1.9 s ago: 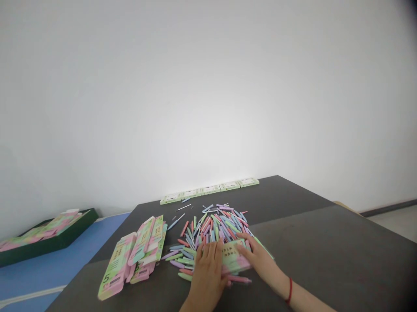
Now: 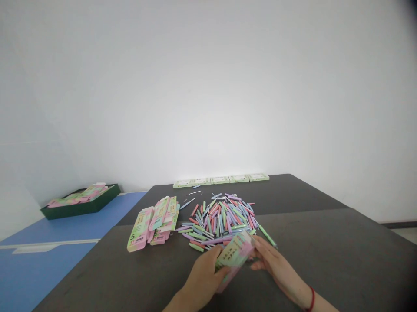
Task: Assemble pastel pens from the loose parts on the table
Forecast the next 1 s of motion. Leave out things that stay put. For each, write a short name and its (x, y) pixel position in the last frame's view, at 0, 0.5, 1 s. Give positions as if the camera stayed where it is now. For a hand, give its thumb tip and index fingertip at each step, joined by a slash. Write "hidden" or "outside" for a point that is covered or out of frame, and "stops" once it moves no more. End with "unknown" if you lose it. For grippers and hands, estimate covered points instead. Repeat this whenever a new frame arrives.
pink and green pen box: (233, 258) (242, 271) (247, 255)
left hand: (229, 270)/(228, 263) (241, 281)/(244, 261) (231, 250)/(251, 267)
right hand: (256, 242)/(244, 238) (260, 247)/(245, 246) (263, 233)/(253, 230)

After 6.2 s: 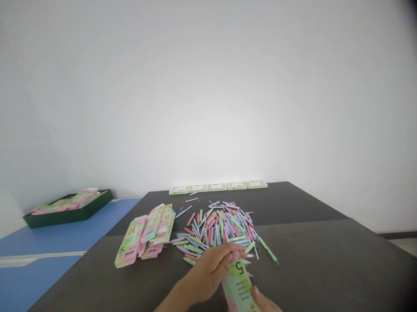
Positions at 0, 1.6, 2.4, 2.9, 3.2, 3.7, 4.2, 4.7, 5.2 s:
pink and green pen box: (240, 288) (248, 290) (220, 310) (159, 305) (124, 301) (67, 296) stops
pink and green pen box: (131, 240) (131, 240) (131, 240) (131, 240) (131, 240) (133, 235) (216, 265) (239, 254) (237, 262)
left hand: (236, 254)/(249, 249) (239, 267)/(248, 248) (191, 310)/(208, 277) unknown

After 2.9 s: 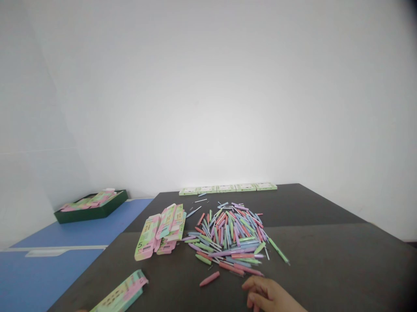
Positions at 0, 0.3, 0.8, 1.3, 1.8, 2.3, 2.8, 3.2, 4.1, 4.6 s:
pink and green pen box: (181, 287) (152, 283) (106, 275) stops
pink and green pen box: (147, 237) (147, 237) (150, 231) (229, 260) (250, 251) (248, 259) (247, 268) (248, 270) (245, 274) (247, 275)
right hand: (250, 300)/(243, 294) (251, 299)/(244, 294) (252, 299)/(245, 295) (260, 268)/(252, 246) (272, 252)/(261, 250) (262, 276)/(262, 240) (261, 288)/(251, 257) (263, 291)/(250, 260) (261, 302)/(248, 264) (263, 305)/(248, 265)

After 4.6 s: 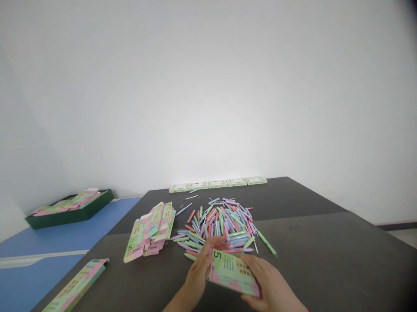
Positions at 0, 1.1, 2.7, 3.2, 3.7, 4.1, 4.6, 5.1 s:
pink and green pen box: (235, 273) (228, 278) (77, 298) stops
pink and green pen box: hidden hidden (141, 235) (143, 230) (170, 244) (254, 268) (255, 272) (256, 272)
left hand: (214, 254)/(224, 240) (218, 261)/(226, 243) (129, 263)/(121, 248) (136, 253)/(137, 237) (141, 284)/(151, 249) (215, 290)/(231, 259) (235, 303)/(245, 271) outside/(243, 264)
right hand: (252, 299)/(237, 260) (250, 301)/(234, 264) (239, 310)/(222, 291) unknown

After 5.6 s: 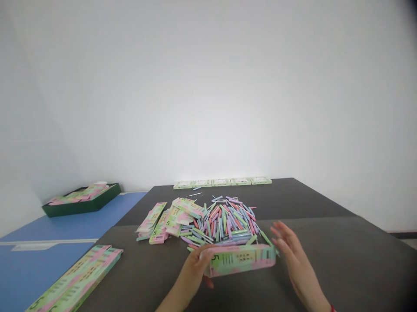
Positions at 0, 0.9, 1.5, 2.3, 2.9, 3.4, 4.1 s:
pink and green pen box: (240, 259) (230, 284) (228, 277) (227, 280) (230, 275) stops
left hand: (215, 250)/(222, 251) (214, 255)/(225, 252) (211, 259)/(221, 250) (208, 261)/(217, 242) (212, 278)/(218, 243) (223, 289)/(228, 254) (215, 258)/(223, 255)
right hand: (280, 239)/(279, 224) outside/(231, 307) (255, 298)/(235, 262) (249, 307)/(230, 263) (253, 303)/(235, 259) (247, 300)/(233, 262) (258, 294)/(237, 260)

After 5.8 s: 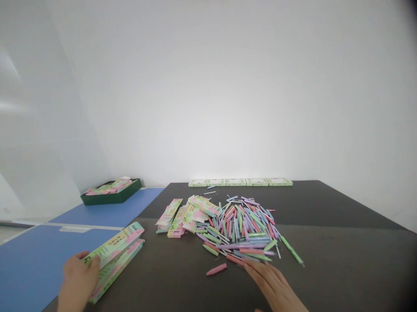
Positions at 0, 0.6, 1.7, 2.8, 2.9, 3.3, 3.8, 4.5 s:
pink and green pen box: (169, 212) (172, 210) (275, 262) (257, 273) (255, 279) (256, 273) (253, 276) (249, 277)
left hand: (97, 255)/(92, 255) (175, 216)/(169, 213) (251, 286)/(249, 261) (239, 272)/(243, 252) (238, 267)/(246, 258) (236, 282)/(238, 246) (231, 269)/(238, 249) (230, 257)/(238, 249)
right hand: (263, 307)/(242, 267) (269, 307)/(244, 267) (279, 281)/(255, 265) (271, 306)/(257, 258) (271, 310)/(255, 262) (274, 305)/(257, 259) (266, 307)/(253, 262) (267, 305)/(254, 263)

